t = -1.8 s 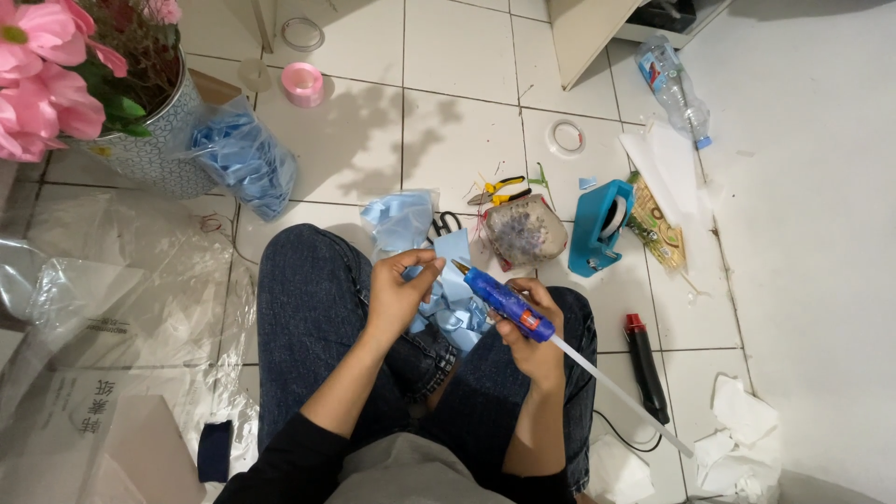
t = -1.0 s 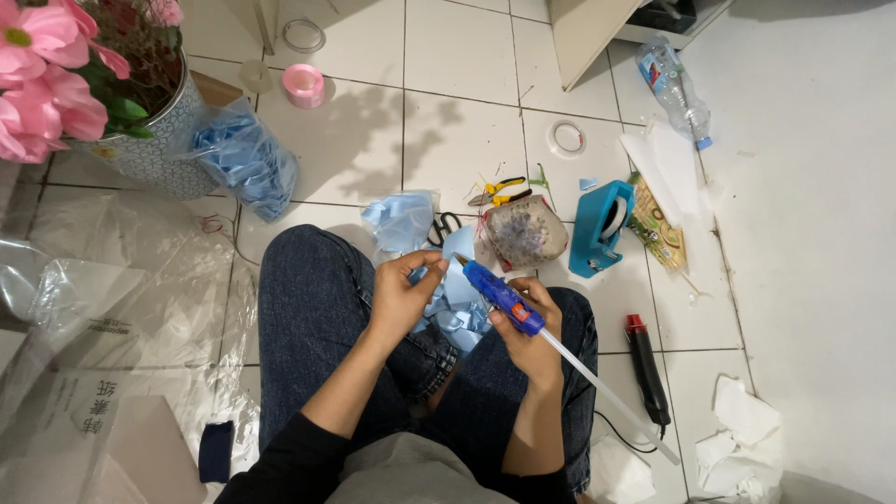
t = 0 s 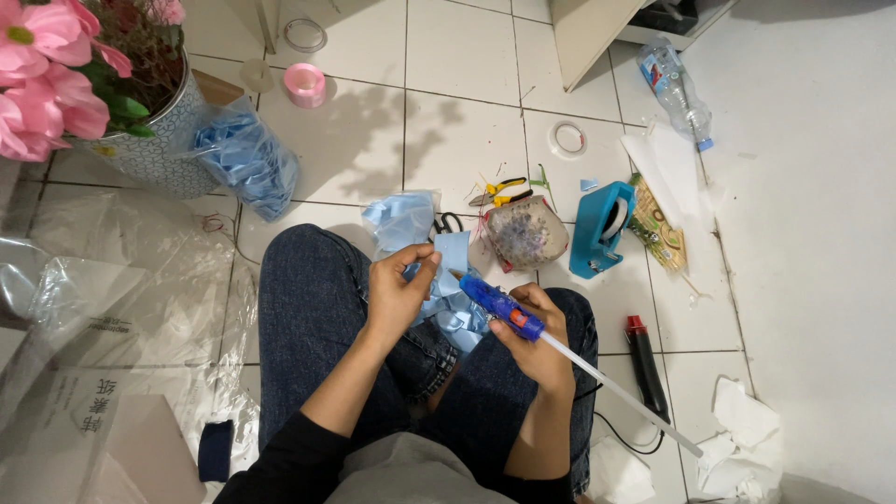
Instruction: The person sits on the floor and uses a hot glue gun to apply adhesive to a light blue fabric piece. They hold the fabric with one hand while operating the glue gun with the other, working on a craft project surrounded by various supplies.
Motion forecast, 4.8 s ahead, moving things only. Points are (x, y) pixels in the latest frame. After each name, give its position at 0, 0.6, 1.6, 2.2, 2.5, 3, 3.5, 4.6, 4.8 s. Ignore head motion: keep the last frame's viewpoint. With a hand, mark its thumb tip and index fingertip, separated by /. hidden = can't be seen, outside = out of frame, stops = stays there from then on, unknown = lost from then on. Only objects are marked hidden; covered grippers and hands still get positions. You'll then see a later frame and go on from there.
blue hot glue gun: (501, 307) (545, 272) (520, 291) (522, 270) (532, 267) (534, 267) (549, 267) (517, 290) (517, 289)
light blue fabric piece: (451, 259) (470, 291) (471, 309) (469, 306) (473, 309) (475, 306) (483, 306) (479, 282) (482, 282)
left hand: (431, 259)/(435, 252) (456, 289)/(460, 281) (468, 289)/(475, 291) (471, 289)/(474, 286) (478, 295)/(475, 292) (475, 289)/(478, 296) (475, 295)/(478, 299) (463, 287)/(470, 284) (471, 296)/(470, 288)
right hand: (487, 323)/(501, 332) (502, 284)/(513, 280) (482, 294)/(486, 295) (485, 295)/(495, 291) (489, 293)/(501, 290) (490, 292)/(501, 289) (498, 289)/(510, 289) (477, 300)/(489, 297) (477, 301)/(491, 295)

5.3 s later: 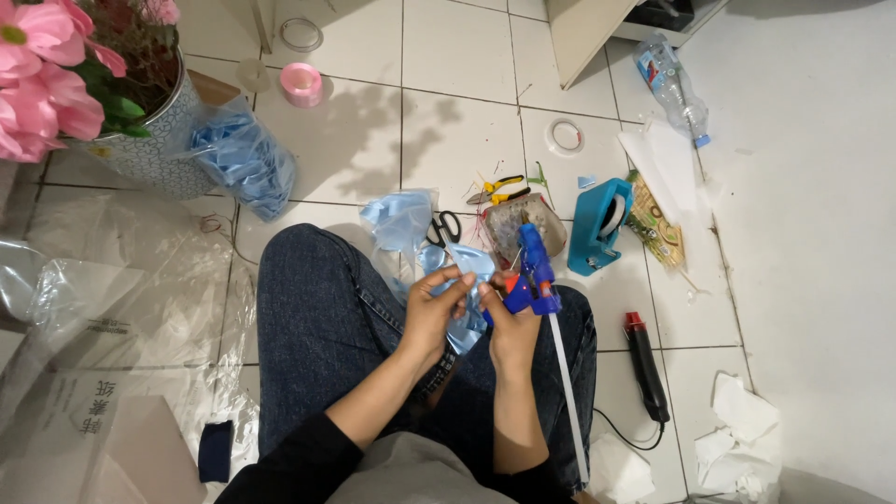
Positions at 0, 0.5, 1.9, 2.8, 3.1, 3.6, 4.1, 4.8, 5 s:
blue hot glue gun: (538, 269) (532, 270) (530, 273) (517, 290) (502, 294) (508, 303) (501, 301) (545, 278) (535, 292)
light blue fabric piece: (472, 266) (481, 294) (478, 305) (445, 274) (442, 270) (434, 262) (435, 261) (471, 314) (468, 317)
left hand: (470, 278)/(470, 275) (470, 293)/(470, 287) (476, 294)/(478, 285) (437, 264)/(440, 263) (434, 260)/(439, 258) (425, 251)/(429, 247) (427, 250)/(431, 247) (473, 303)/(475, 301) (470, 299)/(475, 300)
right hand: (481, 284)/(499, 279) (489, 305)/(506, 286) (491, 309)/(503, 294) (506, 305)/(506, 291) (492, 307)/(496, 297) (495, 316)/(500, 301) (492, 314)/(500, 305) (494, 291)/(502, 287) (484, 298)/(499, 293)

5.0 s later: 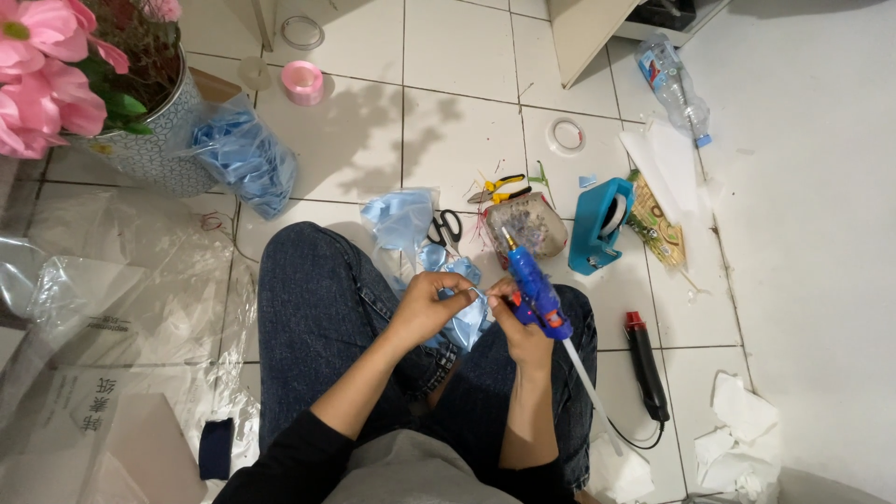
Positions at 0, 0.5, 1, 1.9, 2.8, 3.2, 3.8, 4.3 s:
blue hot glue gun: (536, 291) (519, 305) (522, 276) (521, 308) (523, 280) (517, 274) (545, 269) (542, 268)
light blue fabric piece: (469, 316) (469, 319) (471, 306) (453, 284) (465, 284) (470, 297) (482, 295) (482, 296)
left hand: (471, 298)/(475, 299) (476, 296)/(477, 299) (472, 304)/(475, 302) (447, 266)/(452, 271) (464, 276)/(469, 277) (471, 289)/(474, 281) stops
right hand: (485, 297)/(499, 293) (486, 300)/(485, 303) (481, 297)/(489, 295) (465, 310)/(469, 297) (470, 301)/(491, 287) (474, 315)/(491, 294) (491, 294)/(510, 279) (493, 292)/(509, 281)

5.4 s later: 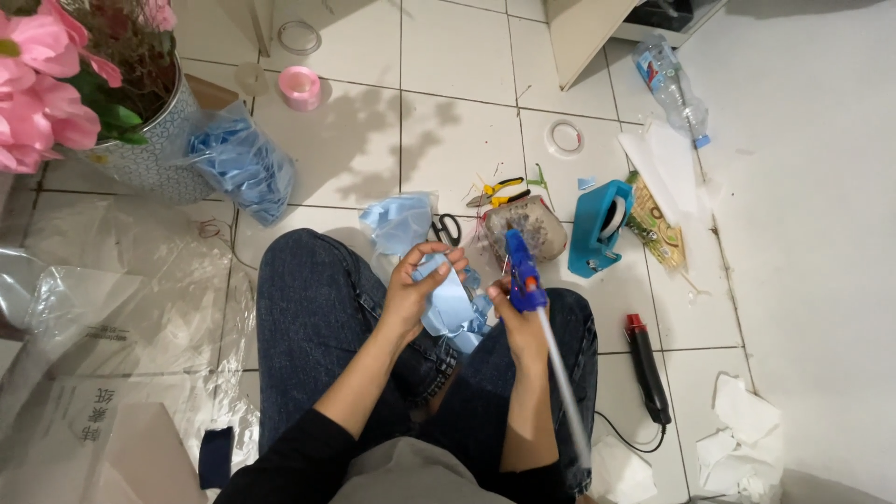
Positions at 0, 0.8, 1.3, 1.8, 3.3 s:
blue hot glue gun: (522, 270) (535, 273) (527, 297) (506, 298) (517, 297)
light blue fabric piece: (445, 294) (473, 277) (449, 257) (456, 269) (445, 262)
left hand: (448, 264)/(444, 245) (455, 265)/(460, 263) (436, 253)/(437, 250) (443, 266)/(450, 263) (430, 260)/(428, 250)
right hand: (489, 290)/(500, 286) (485, 282)/(503, 280) (507, 309)/(519, 283) (491, 309)/(496, 319) (501, 314)/(508, 299)

